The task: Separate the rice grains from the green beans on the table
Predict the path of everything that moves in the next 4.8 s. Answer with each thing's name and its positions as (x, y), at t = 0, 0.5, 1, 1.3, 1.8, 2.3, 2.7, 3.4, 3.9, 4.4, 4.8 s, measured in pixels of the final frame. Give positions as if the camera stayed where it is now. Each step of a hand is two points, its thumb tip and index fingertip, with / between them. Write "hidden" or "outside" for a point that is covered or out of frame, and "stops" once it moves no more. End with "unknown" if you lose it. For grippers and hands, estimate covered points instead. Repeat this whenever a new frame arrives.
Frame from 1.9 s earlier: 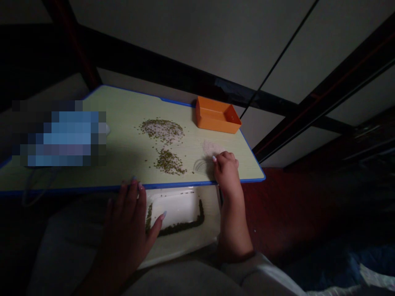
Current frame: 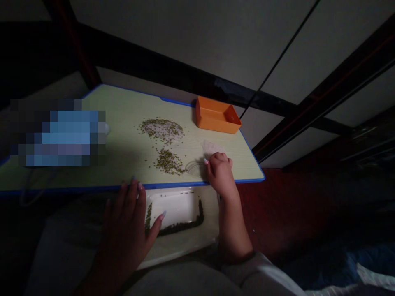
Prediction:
clear plastic protractor: (197, 167) (202, 164) (199, 164) (197, 163) (199, 160) (209, 155) (204, 152) (185, 149) (170, 154) (181, 148) (193, 145)
right hand: (206, 162)/(206, 168) (212, 159)/(210, 165) (211, 159)/(208, 164) (209, 158)/(206, 163) (207, 155)/(208, 160) (218, 153)/(217, 158) (217, 151)/(214, 157) (188, 149)/(193, 155) (171, 157)/(178, 161) (188, 150)/(189, 154) (199, 148)/(198, 153)

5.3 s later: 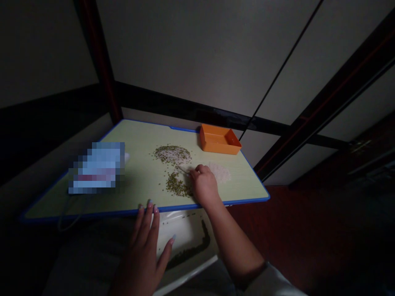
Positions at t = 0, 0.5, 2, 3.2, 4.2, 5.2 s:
clear plastic protractor: (183, 169) (203, 159) (202, 169) (202, 183) (203, 190) (202, 192)
right hand: (190, 177)/(190, 177) (211, 164)/(207, 164) (209, 169)/(210, 173) (213, 178)/(209, 180) (211, 184)/(209, 188) (211, 186)/(211, 192)

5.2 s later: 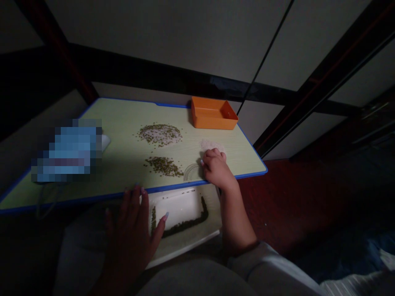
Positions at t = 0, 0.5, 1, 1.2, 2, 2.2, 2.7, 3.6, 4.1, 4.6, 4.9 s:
clear plastic protractor: (193, 171) (193, 172) (193, 166) (194, 164) (189, 171) (189, 171) (191, 167) (197, 160) (194, 161) stops
right hand: (203, 164)/(203, 171) (202, 165)/(203, 170) (203, 159)/(204, 166) (205, 157)/(204, 164) (197, 164)/(201, 174) (196, 164)/(200, 175) (201, 163)/(203, 168) (210, 156)/(209, 163) (205, 158)/(205, 165) (206, 159)/(207, 168) (206, 160)/(207, 168)

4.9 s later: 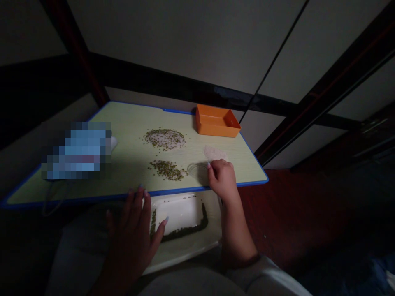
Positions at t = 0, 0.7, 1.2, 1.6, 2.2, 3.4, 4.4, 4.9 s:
clear plastic protractor: (198, 169) (201, 165) (206, 160) (207, 163) (213, 162) (190, 159) (197, 168) (198, 171)
right hand: (209, 166)/(209, 174) (212, 164)/(212, 169) (219, 160)/(216, 167) (217, 163)/(216, 169) (223, 162)/(222, 167) (200, 157)/(201, 162) (209, 165)/(207, 168) (210, 166)/(208, 172)

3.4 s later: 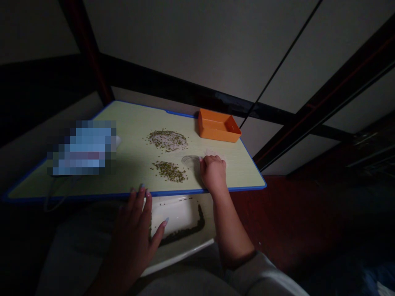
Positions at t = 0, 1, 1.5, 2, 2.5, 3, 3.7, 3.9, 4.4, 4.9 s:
clear plastic protractor: (192, 162) (198, 170) (199, 174) (198, 173) (197, 172) (200, 172) (194, 172) (191, 174) (197, 175) (196, 177)
right hand: (201, 160)/(202, 165) (210, 168)/(207, 171) (211, 170)/(209, 175) (211, 170)/(208, 175) (210, 168)/(208, 172) (212, 169)/(209, 173) (206, 168)/(204, 174) (202, 170)/(202, 176) (208, 169)/(210, 178) (206, 170)/(207, 179)

